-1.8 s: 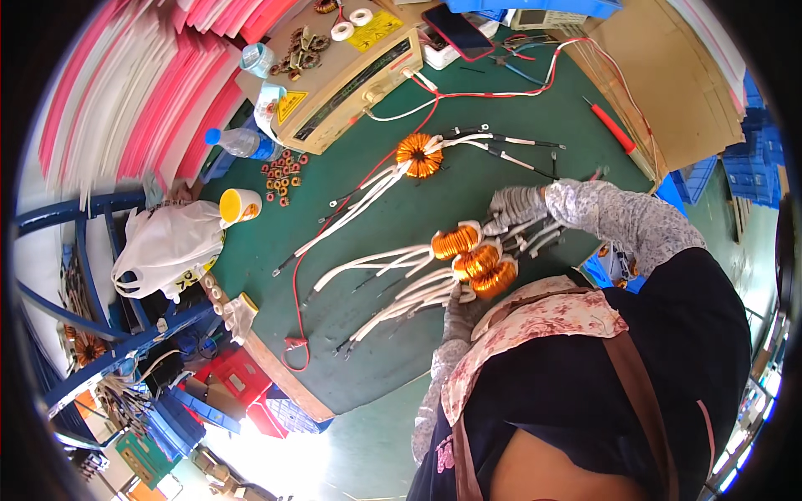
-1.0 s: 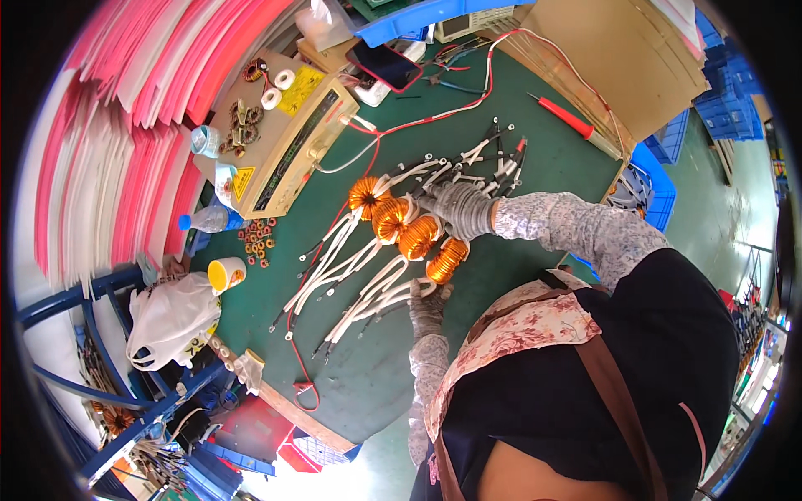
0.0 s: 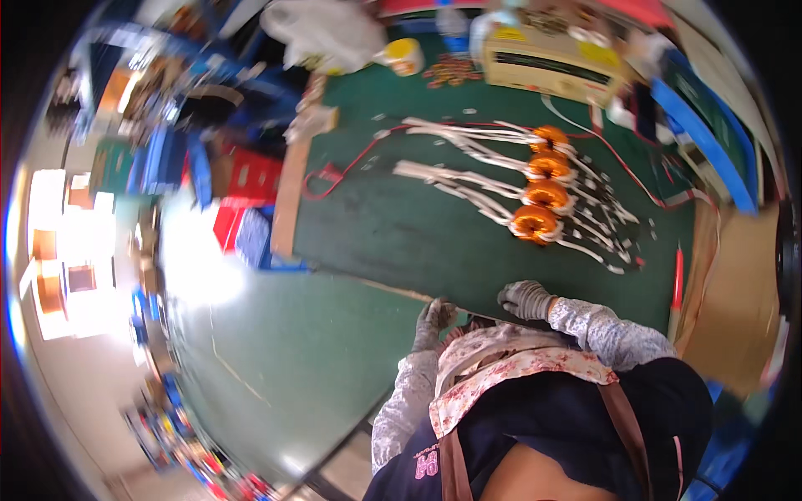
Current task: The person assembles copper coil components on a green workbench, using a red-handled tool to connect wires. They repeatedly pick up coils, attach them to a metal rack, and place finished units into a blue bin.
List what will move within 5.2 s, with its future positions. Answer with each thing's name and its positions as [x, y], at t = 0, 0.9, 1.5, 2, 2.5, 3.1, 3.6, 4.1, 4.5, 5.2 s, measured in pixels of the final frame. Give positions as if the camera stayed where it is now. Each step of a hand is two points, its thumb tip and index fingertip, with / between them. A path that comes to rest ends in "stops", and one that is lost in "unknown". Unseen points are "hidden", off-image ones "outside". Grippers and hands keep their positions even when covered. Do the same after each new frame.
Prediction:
bunch of copper coils with white leads: hidden outside outside outside outside [472, 366] [537, 274] stops
copper coil with white leads: hidden outside outside outside outside [477, 386] [524, 299] stops
left hand: [436, 301]/[444, 299] [433, 463]/[435, 456] [488, 483]/[484, 477] outside outside/[374, 498] [421, 353]/[435, 337] [471, 269]/[489, 269] [475, 271]/[487, 277] [459, 296]/[463, 299] [458, 278]/[468, 264]
right hand: [507, 307]/[503, 300] outside/[415, 499] outside outside outside [528, 387]/[531, 378] [611, 263]/[608, 252] [623, 315]/[632, 305] [611, 334]/[620, 335] [608, 299]/[601, 307]

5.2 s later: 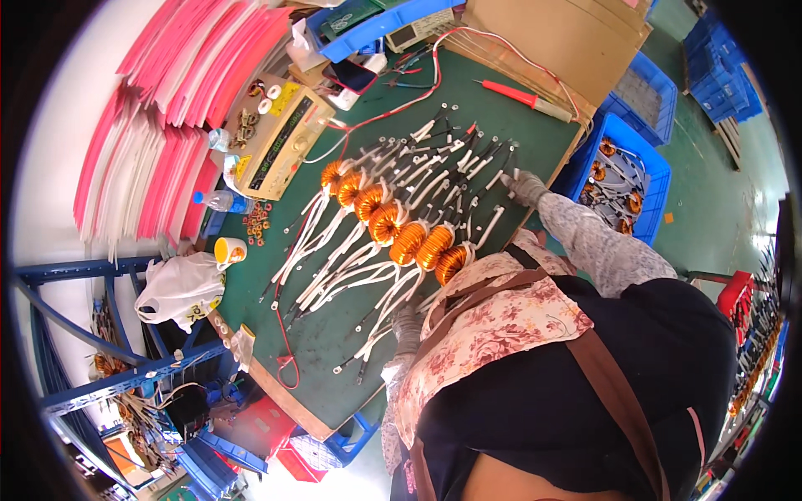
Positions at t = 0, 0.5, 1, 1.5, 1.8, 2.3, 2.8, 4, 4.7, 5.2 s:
red-handled test probe: [523, 98] [523, 98] [523, 98] [527, 100] [554, 92] [441, 249] [368, 390] [408, 376] [404, 378] [384, 370]
red alligator clip with lead: [284, 361] [284, 361] [284, 361] [284, 361] [284, 361] [296, 351] [310, 368] [360, 391] [360, 390] [353, 386]
left hand: [424, 312]/[417, 297] [429, 309]/[414, 296] [419, 329]/[407, 310] [383, 379]/[375, 371] [342, 378]/[339, 375] [301, 353]/[291, 344] [320, 369]/[313, 362] [365, 390]/[360, 383] [365, 389]/[361, 383] [358, 385]/[355, 378]
right hand: [502, 180]/[511, 188] [452, 204]/[459, 213] [485, 188]/[485, 195] [555, 111]/[553, 101] [578, 84]/[571, 75] [511, 247]/[478, 218] [442, 369]/[423, 352] [471, 359]/[460, 339] [470, 364]/[458, 343] [449, 360]/[439, 336]

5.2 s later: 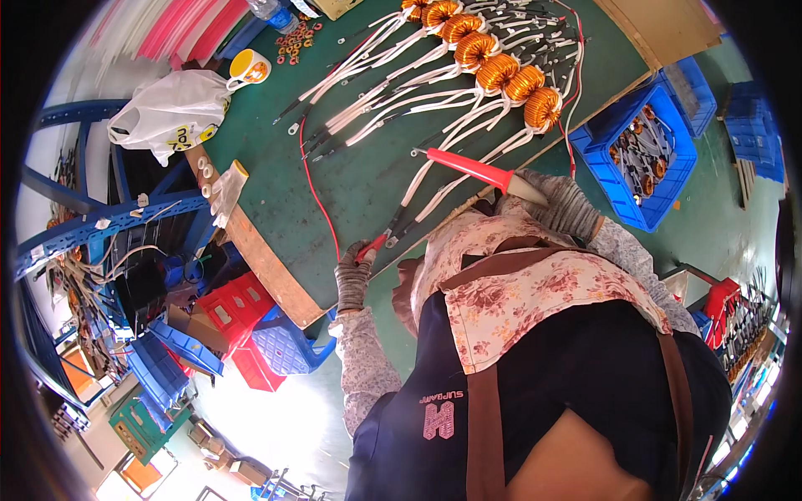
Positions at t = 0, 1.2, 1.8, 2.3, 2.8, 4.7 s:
red-handled test probe: [489, 175] [478, 175] [476, 175] [438, 141] [437, 142] [438, 129]
red alligator clip with lead: [372, 247] [373, 245] [374, 244] [318, 188] [309, 175] [297, 169]
left hand: [373, 252]/[368, 244] [374, 251]/[369, 244] [375, 251]/[369, 245] [327, 195]/[321, 188] [319, 182]/[314, 176] [304, 181]/[300, 177]
right hand: [531, 208]/[522, 177] [518, 202]/[510, 173] [516, 203]/[509, 176] [478, 168]/[476, 147] [473, 168]/[471, 147] [478, 143]/[478, 134]

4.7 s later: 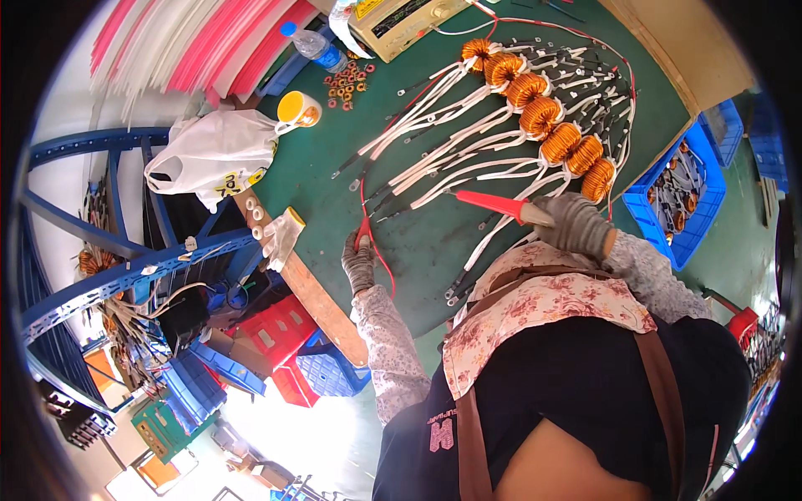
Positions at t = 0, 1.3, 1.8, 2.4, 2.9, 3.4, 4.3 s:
red-handled test probe: [505, 205] [489, 193] [487, 191] [476, 171] [471, 167] stops
red alligator clip with lead: [363, 232] [368, 231] [368, 229] [352, 223] [360, 215] stops
left hand: [365, 235]/[359, 229] [371, 233]/[365, 228] [371, 233]/[366, 227] [354, 225]/[350, 220] stops
right hand: [542, 223]/[541, 212] [519, 215]/[523, 202] [519, 214]/[520, 201] [505, 194]/[513, 183] [500, 191]/[506, 180] stops

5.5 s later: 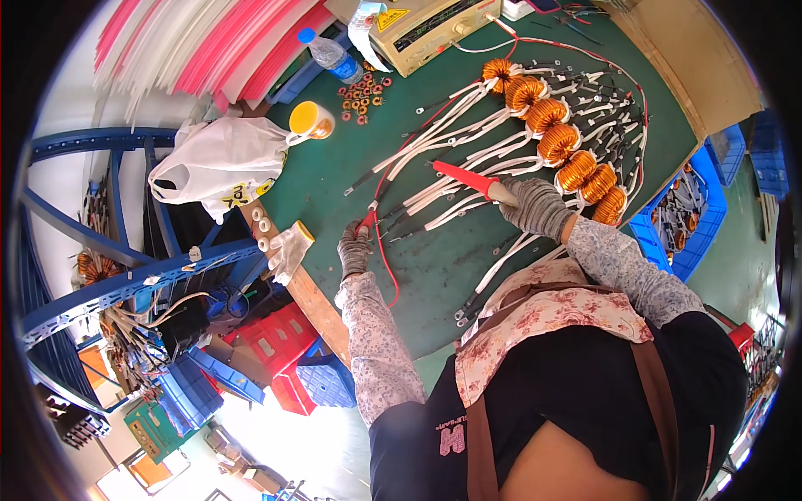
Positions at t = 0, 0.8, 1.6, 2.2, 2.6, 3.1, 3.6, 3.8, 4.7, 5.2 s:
red-handled test probe: [476, 182] [473, 181] [471, 186] [470, 135] [468, 136] [468, 137] [470, 139] [467, 140] [658, 91] [656, 77]
red alligator clip with lead: [367, 219] [367, 220] [362, 225] [343, 203] [342, 205] [343, 209] [346, 210] [344, 212] [350, 253] [361, 256]
left hand: [364, 226]/[361, 220] [365, 226]/[361, 220] [360, 228]/[355, 222] [347, 208]/[342, 200] [346, 210]/[342, 201] [347, 211]/[340, 203] [347, 214]/[341, 206] [347, 214]/[342, 206] [353, 254]/[344, 247] [546, 215]/[538, 210]
right hand: [505, 206]/[511, 190] [505, 206]/[513, 193] [505, 213]/[512, 198] [500, 162]/[507, 146] [499, 164]/[507, 150] [499, 164]/[507, 148] [499, 164]/[504, 149] [496, 165]/[505, 158] [683, 137]/[676, 117] [679, 104]/[678, 93]

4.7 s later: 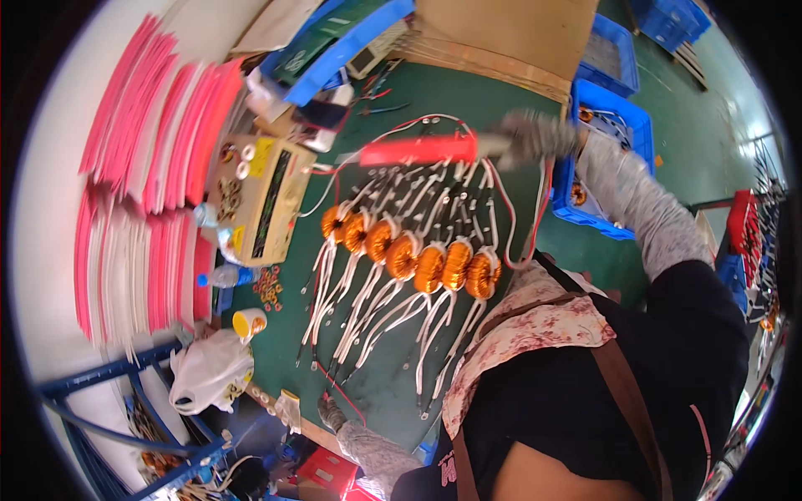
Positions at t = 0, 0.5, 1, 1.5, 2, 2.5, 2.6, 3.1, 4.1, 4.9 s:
copper coil with white leads: [482, 274] [482, 274] [482, 274] [483, 275] [530, 295] [565, 234] [569, 214] [576, 154] [577, 110] [603, 88]
red-handled test probe: [439, 148] [472, 88] [482, 97] stops
left hand: [329, 397]/[322, 394] [419, 327]/[415, 321] [471, 325]/[480, 320] [461, 319]/[473, 310] [476, 331]/[487, 316] [506, 252]/[498, 238] [532, 224]/[526, 213] [616, 179]/[604, 172] [539, 156]/[536, 180] [539, 164]/[543, 186]
right hand: [501, 161]/[486, 141] [514, 89]/[506, 77] [501, 135]/[501, 126] [485, 209]/[477, 218] [562, 251]/[539, 236] [588, 190]/[575, 183] [583, 183]/[566, 175] [597, 154]/[593, 158] [583, 114]/[586, 103] [583, 122]/[580, 116]

